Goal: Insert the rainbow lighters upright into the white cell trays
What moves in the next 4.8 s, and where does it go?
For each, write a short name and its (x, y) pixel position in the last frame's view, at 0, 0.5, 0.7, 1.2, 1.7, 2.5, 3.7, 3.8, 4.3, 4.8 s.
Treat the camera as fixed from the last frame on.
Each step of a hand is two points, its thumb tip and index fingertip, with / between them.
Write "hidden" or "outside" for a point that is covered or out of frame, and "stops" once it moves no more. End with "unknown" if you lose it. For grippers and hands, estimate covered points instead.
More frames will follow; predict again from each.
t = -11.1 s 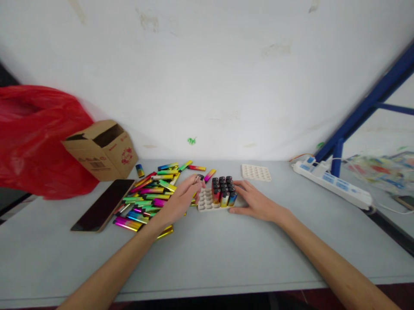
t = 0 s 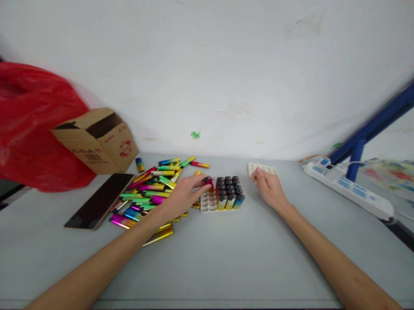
red-gold lighter: hidden hidden hidden (194, 171) (195, 177) (193, 179) (220, 188) stops
green-gold lighter: hidden hidden hidden hidden hidden hidden hidden hidden (165, 181) (185, 168)
left hand: (213, 186)/(216, 186) (212, 191)/(216, 179) (198, 179)/(204, 173) (198, 175)/(199, 166) (201, 165)/(201, 167) (199, 173)/(196, 188) (208, 187)/(209, 175) (195, 177)/(195, 178) (176, 189)/(177, 185) (196, 170)/(197, 162)
right hand: (259, 170)/(252, 184) (238, 214)/(237, 170) (231, 220)/(233, 169) unknown

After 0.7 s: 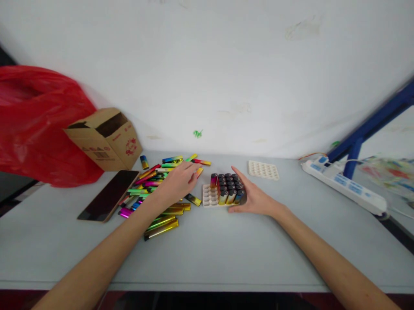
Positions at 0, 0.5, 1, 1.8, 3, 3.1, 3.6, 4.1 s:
red-gold lighter: hidden (195, 168) (198, 173) (196, 175) (220, 184) stops
green-gold lighter: hidden hidden hidden hidden hidden hidden (168, 177) (187, 165)
left hand: (199, 176)/(205, 171) (199, 172)/(200, 164) (202, 162)/(202, 165) (200, 171)/(197, 184) (209, 183)/(210, 172) (197, 174)/(197, 175) (178, 185)/(178, 182) (197, 168)/(198, 160)

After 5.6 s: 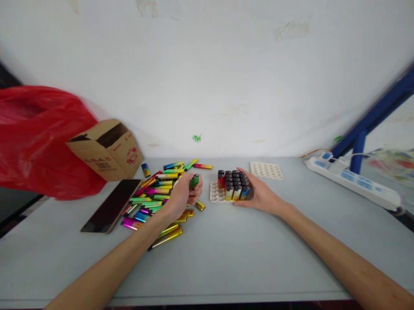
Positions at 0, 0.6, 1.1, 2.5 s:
green-gold lighter: (193, 183) (201, 179) (216, 188) (221, 186)
left hand: (199, 174)/(195, 189) (208, 177)/(206, 179) (218, 190)/(220, 185) (179, 174)/(180, 174)

